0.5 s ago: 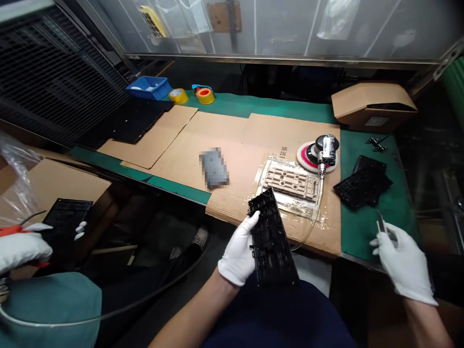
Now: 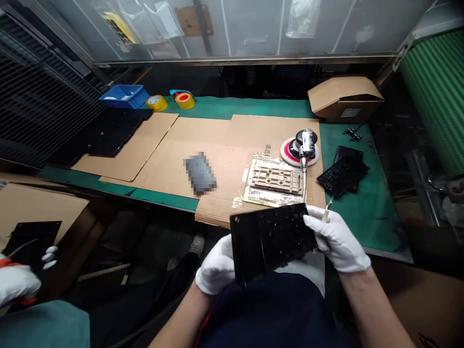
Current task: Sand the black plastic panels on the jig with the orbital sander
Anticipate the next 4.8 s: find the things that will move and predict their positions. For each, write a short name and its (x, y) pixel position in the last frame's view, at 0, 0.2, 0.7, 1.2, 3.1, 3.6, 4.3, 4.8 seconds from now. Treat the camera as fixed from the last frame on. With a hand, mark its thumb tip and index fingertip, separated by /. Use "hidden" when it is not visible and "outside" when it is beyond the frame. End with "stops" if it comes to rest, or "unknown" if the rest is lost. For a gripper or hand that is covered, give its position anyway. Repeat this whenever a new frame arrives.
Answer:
black plastic panel: (273, 242) (269, 291) (244, 300) (246, 302) hidden hidden hidden hidden
black plastic panel: hidden hidden hidden hidden hidden hidden (224, 230) (251, 247)
trimming knife with pale handle: (326, 218) (300, 221) (286, 270) (278, 269) hidden hidden (265, 236) (306, 245)
left hand: (238, 225)/(259, 235) (268, 254)/(284, 240) (244, 264)/(249, 237) (242, 266)/(247, 238) unknown
right hand: (298, 217)/(295, 215) (281, 232)/(276, 225) (294, 283)/(283, 254) (282, 283)/(272, 257) unknown

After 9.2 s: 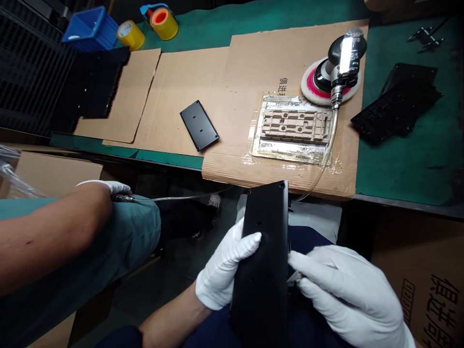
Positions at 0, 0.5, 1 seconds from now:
black plastic panel: (262, 263) (261, 262) (254, 182)
left hand: (266, 234)/(267, 222) (265, 232)/(267, 221) (254, 173)/(252, 154)
right hand: (308, 279)/(289, 256) (307, 291)/(284, 269) unknown

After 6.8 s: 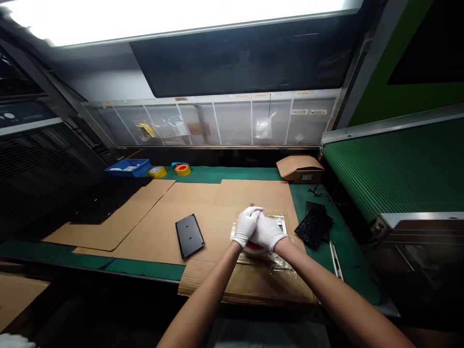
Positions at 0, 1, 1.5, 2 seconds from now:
orbital sander with red and white pad: (254, 240) hidden hidden (266, 238)

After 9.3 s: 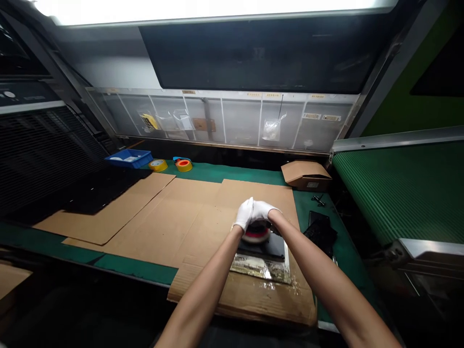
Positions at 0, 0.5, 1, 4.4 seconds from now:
orbital sander with red and white pad: (256, 228) (277, 249) (279, 240) (289, 214)
left hand: (255, 196)/(258, 201) (281, 215)/(288, 219) (285, 215)/(291, 222) unknown

